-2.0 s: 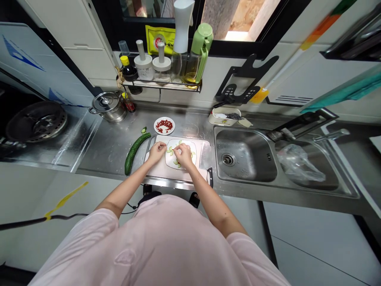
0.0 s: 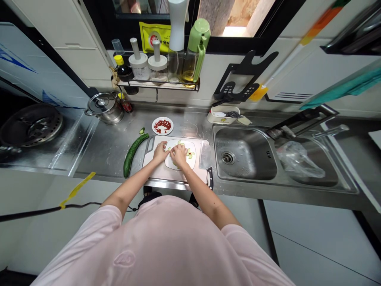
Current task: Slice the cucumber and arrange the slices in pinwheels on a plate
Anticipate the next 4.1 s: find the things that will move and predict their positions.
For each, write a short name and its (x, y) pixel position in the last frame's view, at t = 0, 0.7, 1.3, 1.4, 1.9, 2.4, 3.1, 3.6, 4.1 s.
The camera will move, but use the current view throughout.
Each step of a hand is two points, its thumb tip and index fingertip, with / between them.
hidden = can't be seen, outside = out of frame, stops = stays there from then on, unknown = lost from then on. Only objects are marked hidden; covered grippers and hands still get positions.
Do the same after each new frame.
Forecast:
left hand: (169, 151)/(167, 143) (169, 151)/(167, 143) (168, 151)/(166, 144) (168, 151)/(165, 144) (164, 153)/(164, 149) (165, 158)/(165, 153) (163, 157)/(162, 149) (162, 158)/(160, 150) (164, 161)/(165, 155)
right hand: (171, 151)/(172, 152) (172, 151)/(173, 152) (180, 152)/(179, 151) (184, 153)/(184, 152) (194, 163)/(196, 160) (194, 164)/(195, 160) (198, 160)/(200, 158) (195, 161)/(200, 158) (193, 164)/(194, 160)

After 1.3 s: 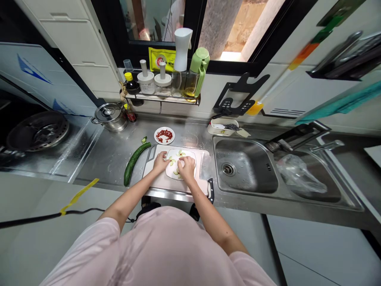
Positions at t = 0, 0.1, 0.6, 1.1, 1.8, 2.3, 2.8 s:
left hand: (169, 160)/(167, 153) (169, 160)/(166, 153) (165, 162)/(165, 158) (166, 167)/(166, 162) (164, 165)/(163, 158) (163, 167)/(162, 159) (166, 170)/(166, 164)
right hand: (180, 162)/(180, 160) (185, 163)/(184, 161) (195, 173)/(196, 171) (195, 174)/(195, 170) (198, 170)/(201, 168) (196, 171)/(200, 168) (194, 174)/(195, 170)

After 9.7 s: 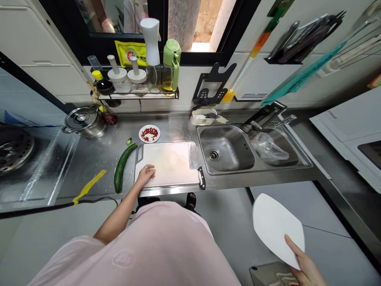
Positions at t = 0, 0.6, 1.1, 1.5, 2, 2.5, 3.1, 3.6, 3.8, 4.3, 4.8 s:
white square plate: (278, 229) (234, 171) (201, 152) (185, 142) (178, 136) (175, 134) stops
left hand: (156, 170)/(154, 168) (165, 168)/(163, 167) (181, 151)/(182, 153) (174, 149)/(172, 146) (168, 144)/(166, 140) (166, 144)/(165, 139) (165, 144)/(165, 139) (164, 143)/(164, 139) stops
right hand: (279, 233)/(281, 226) (240, 179)/(239, 175) (209, 156)/(209, 153) (194, 143)/(193, 141) (185, 140)/(187, 139) (183, 139)/(185, 137) (182, 139)/(187, 137) (182, 138)/(187, 137) (182, 139)/(187, 137) (182, 137)/(188, 137) (182, 140)/(187, 137)

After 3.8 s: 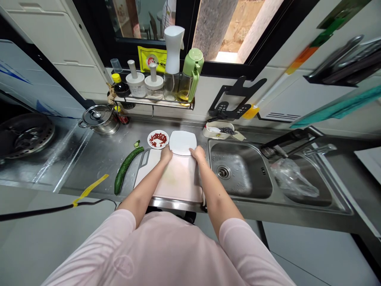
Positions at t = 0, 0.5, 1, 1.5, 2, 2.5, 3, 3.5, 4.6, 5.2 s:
long green cucumber: (124, 167) (124, 167) (124, 167) (124, 167) (124, 167) (124, 167) (124, 166) (129, 166) (146, 176) (144, 177)
left hand: (170, 151)/(170, 145) (170, 150)/(169, 145) (171, 150)/(169, 144) (172, 150)/(169, 145) (155, 147)/(153, 142) (139, 155)/(134, 149) (134, 158)/(132, 151) (139, 159)/(138, 151) (157, 174)/(158, 166) (157, 174)/(158, 166)
right hand: (190, 149)/(196, 149) (191, 148)/(197, 148) (190, 151)/(196, 149) (192, 149)/(198, 148) (202, 168)/(205, 166) (201, 184)/(207, 181) stops

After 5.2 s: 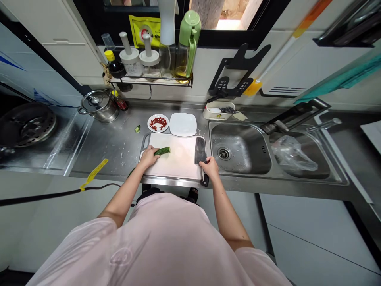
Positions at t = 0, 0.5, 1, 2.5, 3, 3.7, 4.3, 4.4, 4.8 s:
cleaver with black handle: (201, 157) (201, 158) (199, 160) (173, 155) (175, 158) (174, 157) (171, 153) (173, 156) (170, 152)
left hand: (159, 155)/(160, 148) (156, 150)/(160, 148) (162, 152)/(164, 151) (169, 157)/(170, 155) stops
right hand: (201, 162)/(206, 161) (201, 162)/(204, 159) (199, 162)/(200, 162) (179, 163)/(179, 163) (181, 166)/(181, 166) (180, 164)/(180, 164) (177, 161)/(176, 160) (178, 163)/(178, 162) (176, 160)/(175, 159)

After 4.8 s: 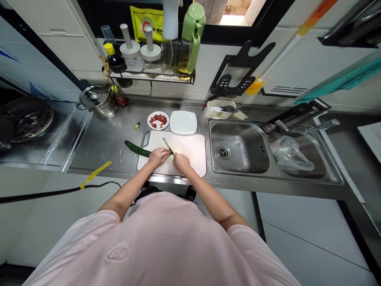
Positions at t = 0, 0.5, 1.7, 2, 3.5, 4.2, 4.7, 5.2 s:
cleaver with black handle: (170, 150) (174, 155) (171, 151) (168, 146) (171, 152) (170, 149) (172, 152) (177, 159)
right hand: (177, 158)/(175, 157) (179, 162)/(178, 162) (177, 159)/(175, 159) (174, 154)/(172, 154) (178, 161)/(176, 159) (177, 158)/(175, 157) (179, 161)/(176, 160) (183, 167)/(181, 166)

